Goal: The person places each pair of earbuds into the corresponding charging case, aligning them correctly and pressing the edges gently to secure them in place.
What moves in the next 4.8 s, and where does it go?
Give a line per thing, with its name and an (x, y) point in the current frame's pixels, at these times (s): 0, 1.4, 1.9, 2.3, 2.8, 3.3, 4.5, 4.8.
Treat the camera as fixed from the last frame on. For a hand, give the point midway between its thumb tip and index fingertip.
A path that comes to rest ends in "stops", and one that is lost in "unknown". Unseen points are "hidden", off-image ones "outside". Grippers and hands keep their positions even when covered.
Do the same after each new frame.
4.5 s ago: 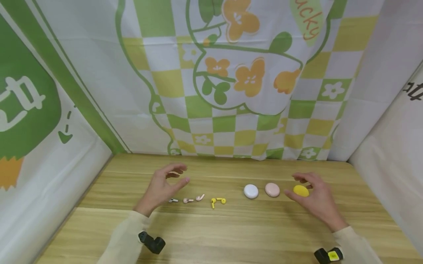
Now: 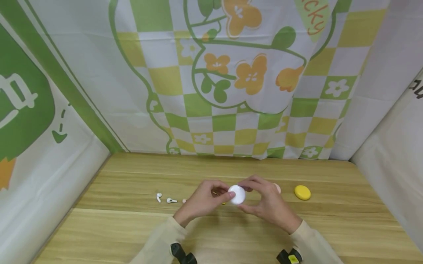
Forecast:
white charging case: (237, 194) (236, 187) stops
left hand: (228, 193) (227, 186) (229, 186) (230, 186) (231, 182) (232, 183) (230, 180) (228, 178)
right hand: (230, 195) (233, 192) (235, 189) (236, 187) (236, 188) (235, 189) stops

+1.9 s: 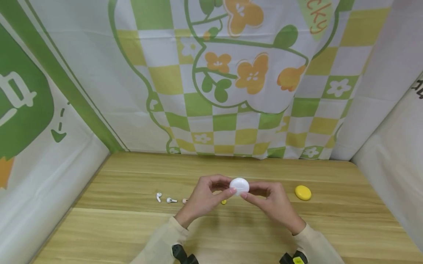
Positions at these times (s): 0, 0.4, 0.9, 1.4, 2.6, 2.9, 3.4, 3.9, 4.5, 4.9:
white charging case: (239, 186) (241, 185) (241, 186) (240, 187) (239, 185) (238, 186) (240, 184) (242, 183) (248, 183) (249, 184)
left hand: (230, 186) (231, 187) (232, 182) (232, 183) (231, 180) (228, 178) (227, 177) (222, 181) (172, 180) (160, 185)
right hand: (235, 190) (237, 188) (237, 188) (236, 190) (233, 188) (233, 189) (235, 186) (238, 186) (243, 187) (246, 187)

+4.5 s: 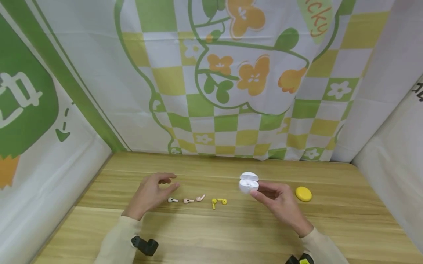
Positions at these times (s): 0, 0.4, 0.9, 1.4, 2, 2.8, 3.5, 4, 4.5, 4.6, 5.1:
white charging case: (249, 183) (250, 184) (250, 184) (249, 185) (248, 185) (246, 188) (240, 191) (237, 192) stops
white earbud: (160, 197) (160, 197) (160, 197) (161, 197) (159, 196) (173, 187) (201, 180) (213, 181) (222, 182) (225, 182) (231, 185)
left hand: (174, 179) (162, 184) (160, 187) (160, 189) (157, 193) (171, 184) (197, 179) (209, 179) (217, 181) (220, 182) (227, 184)
right hand: (244, 187) (246, 187) (246, 187) (245, 187) (244, 188) (243, 190) (236, 194) (233, 195) stops

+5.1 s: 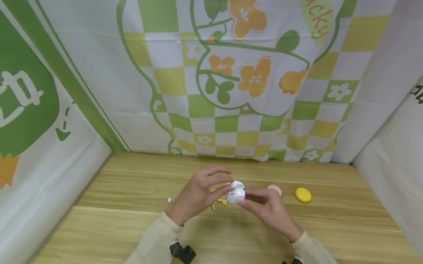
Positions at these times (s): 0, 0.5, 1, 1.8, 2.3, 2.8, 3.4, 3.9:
white charging case: (236, 194) (237, 193) (238, 191) (239, 190) (240, 190) (242, 185) stops
right hand: (232, 195) (232, 194) (233, 192) (234, 191) (236, 191) (240, 188) (237, 187) (235, 190)

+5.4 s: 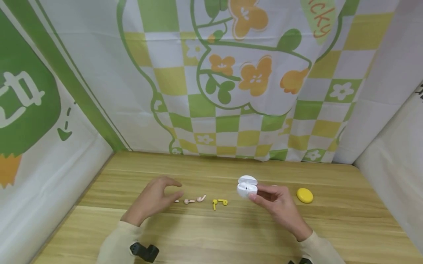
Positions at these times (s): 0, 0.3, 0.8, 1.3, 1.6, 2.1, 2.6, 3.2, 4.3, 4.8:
white earbud: (176, 201) (176, 201) (173, 199) (173, 200) (173, 200) (173, 200) (175, 193) (184, 186) (194, 179) (196, 179)
left hand: (178, 188) (171, 195) (171, 200) (169, 200) (169, 200) (167, 200) (170, 192) (179, 186) (194, 178) (195, 179)

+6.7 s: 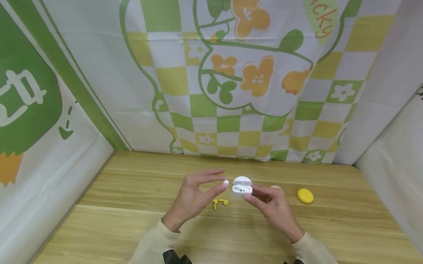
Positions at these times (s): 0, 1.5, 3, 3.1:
white earbud: (226, 183) (242, 189) stops
left hand: (221, 183) (236, 188) (228, 182) (228, 182)

